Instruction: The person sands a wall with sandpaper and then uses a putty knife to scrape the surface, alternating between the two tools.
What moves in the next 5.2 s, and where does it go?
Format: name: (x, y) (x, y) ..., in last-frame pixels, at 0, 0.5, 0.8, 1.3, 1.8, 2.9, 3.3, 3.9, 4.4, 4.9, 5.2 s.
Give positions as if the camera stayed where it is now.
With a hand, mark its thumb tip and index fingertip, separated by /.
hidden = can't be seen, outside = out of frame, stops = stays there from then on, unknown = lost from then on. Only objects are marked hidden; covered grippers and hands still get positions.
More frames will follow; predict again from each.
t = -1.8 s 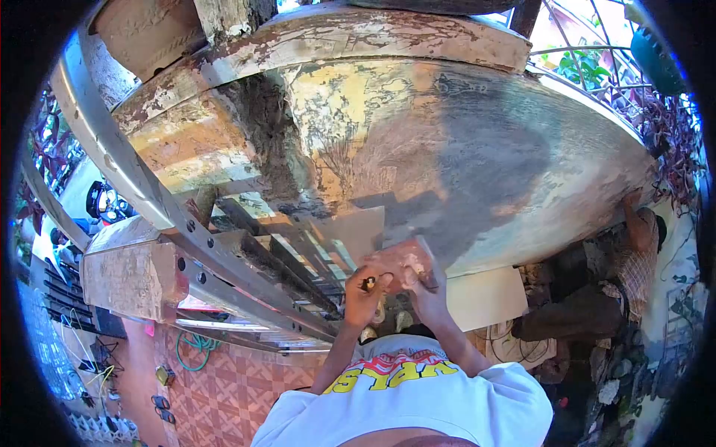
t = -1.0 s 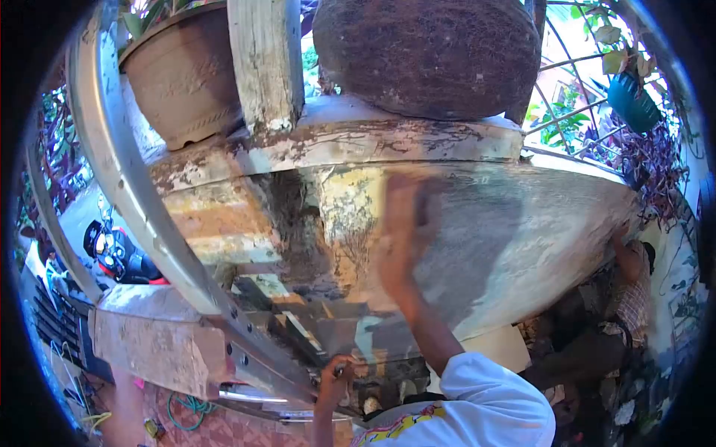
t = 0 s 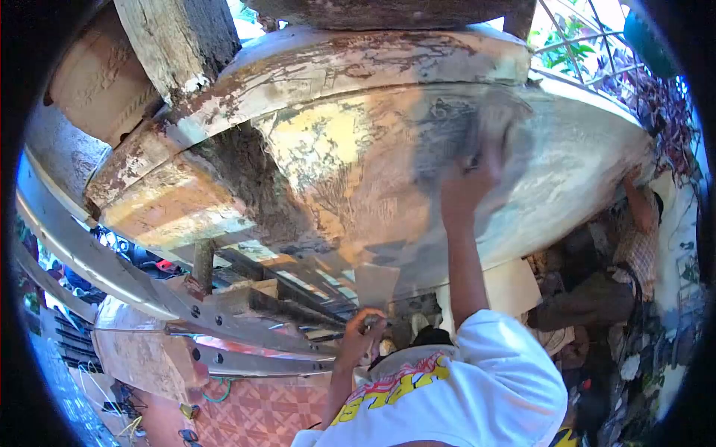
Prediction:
reddish-brown folded sandpaper: (492, 125) (398, 133) (376, 138) (496, 129) (459, 105) (414, 122) (332, 142) (330, 139) (330, 204) (356, 152) (375, 159)
metal putty knife: (375, 296) (359, 297) (358, 303) (349, 307) (349, 310) (352, 305) (353, 304) (352, 303) (365, 317) (360, 328) (366, 329)
left hand: (379, 320)/(378, 312) (370, 322)/(371, 317) (371, 329)/(369, 322) (366, 331)/(361, 324) (366, 334)/(360, 325) (368, 330)/(364, 323) (370, 332)/(367, 325) (369, 328)/(365, 320) (383, 341)/(379, 334) (380, 349)/(375, 341) (387, 349)/(382, 342)
right hand: (452, 150)/(471, 116) (382, 170)/(380, 132) (387, 174)/(389, 137) (378, 177)/(378, 141) (414, 145)/(433, 102) (388, 163)/(405, 122) (353, 170)/(351, 132) (364, 186)/(340, 175) (352, 207)/(326, 206) (371, 190)/(347, 180) (392, 202)/(379, 183)

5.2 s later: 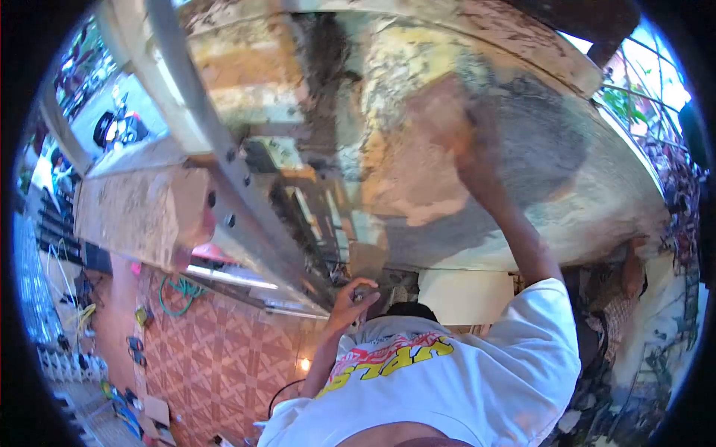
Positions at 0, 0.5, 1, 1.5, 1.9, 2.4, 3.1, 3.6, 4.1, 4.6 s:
reddish-brown folded sandpaper: (442, 106) (546, 113) (524, 90) (477, 85) (524, 93) (516, 93) (459, 115) (458, 215) (466, 243) (471, 245)
metal putty knife: (365, 269) (372, 255) (371, 253) (373, 249) (366, 243) (366, 248) (387, 248) (411, 214) (429, 221) (442, 210)
left hand: (379, 297)/(375, 288) (380, 282)/(379, 274) (378, 282)/(376, 273) (376, 277)/(373, 267) (370, 270)/(369, 262) (371, 274)/(371, 265) (393, 271)/(394, 268) (421, 240)/(426, 233) (452, 247)/(444, 242) (464, 242)/(454, 234)
right hand: (441, 150)/(439, 127) (490, 125)/(503, 101) (491, 113)/(504, 81) (487, 118)/(501, 95) (478, 115)/(497, 87) (465, 122)/(467, 90) (463, 148)/(473, 119) (478, 212)/(469, 195) (494, 210)/(461, 219) (482, 223)/(456, 225)

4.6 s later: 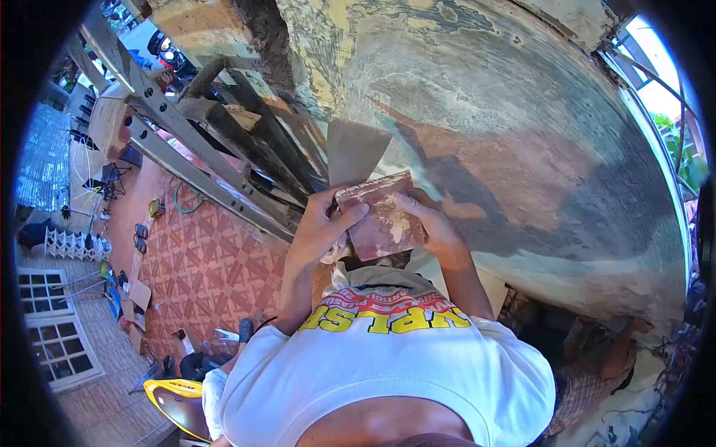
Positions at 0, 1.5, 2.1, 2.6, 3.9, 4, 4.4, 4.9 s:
reddish-brown folded sandpaper: (380, 216) (489, 87) (466, 60) (461, 53) (461, 85) (460, 82) (446, 49) (440, 55)
metal putty knife: (352, 163) (301, 163) (294, 167) (306, 166) (314, 176) (317, 175) (309, 176) (306, 175)
left hand: (365, 207)/(366, 195) (314, 201)/(309, 184) (307, 202)/(304, 191) (314, 202)/(313, 188) (322, 212)/(320, 198) (326, 211)/(324, 197) (320, 211)/(317, 197) (315, 211)/(313, 197)
right hand: (397, 193)/(379, 188) (457, 76)/(520, 66) (423, 55)/(458, 30) (436, 76)/(464, 35) (440, 110)/(450, 65) (444, 105)/(451, 64) (424, 78)/(429, 35) (426, 89)/(423, 46)

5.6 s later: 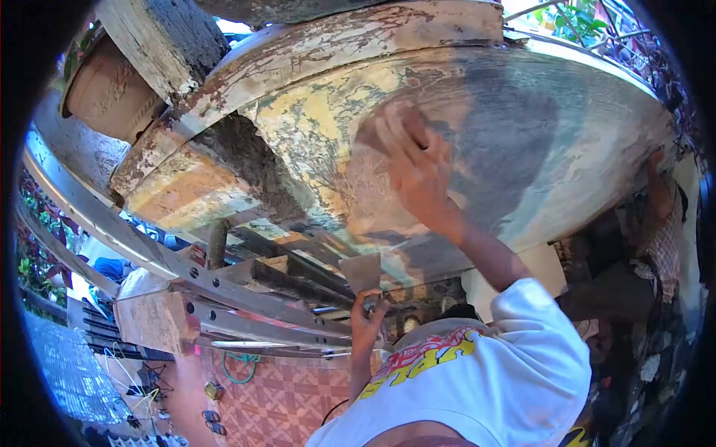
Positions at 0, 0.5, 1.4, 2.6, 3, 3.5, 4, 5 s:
reddish-brown folded sandpaper: (389, 126) (398, 135) (421, 123) (417, 124) (411, 121) (419, 128) (422, 129) (407, 124)
right hand: (409, 139)/(403, 108) (399, 151)/(386, 121) (412, 150)/(404, 118) (415, 152)/(407, 120) (414, 143)/(403, 112) (420, 152)/(407, 121) (421, 152)/(405, 117) (409, 146)/(391, 113)

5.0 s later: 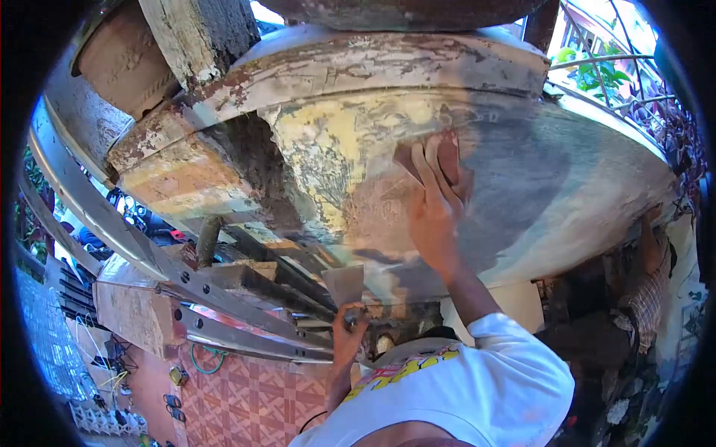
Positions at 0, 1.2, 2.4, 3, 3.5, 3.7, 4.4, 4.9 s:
reddish-brown folded sandpaper: (430, 159) (431, 165) (465, 159) (470, 137) (485, 133) (547, 148) (555, 146) (582, 163)
metal putty knife: (346, 293) (348, 297) (358, 300) (340, 297) (349, 296) (352, 298) (366, 299) (368, 304)
left hand: (364, 316)/(360, 307) (358, 321)/(355, 313) (368, 324)/(365, 317) (351, 316)/(348, 308) (359, 319)/(357, 309) (363, 324)/(360, 314) (371, 328)/(370, 317) (372, 330)/(372, 321)
right hand: (426, 181)/(417, 145) (419, 184)/(413, 151) (454, 175)/(452, 146) (479, 153)/(491, 128) (484, 156)/(497, 125) (516, 157)/(526, 127) (529, 160)/(531, 137) (551, 151)/(556, 156)

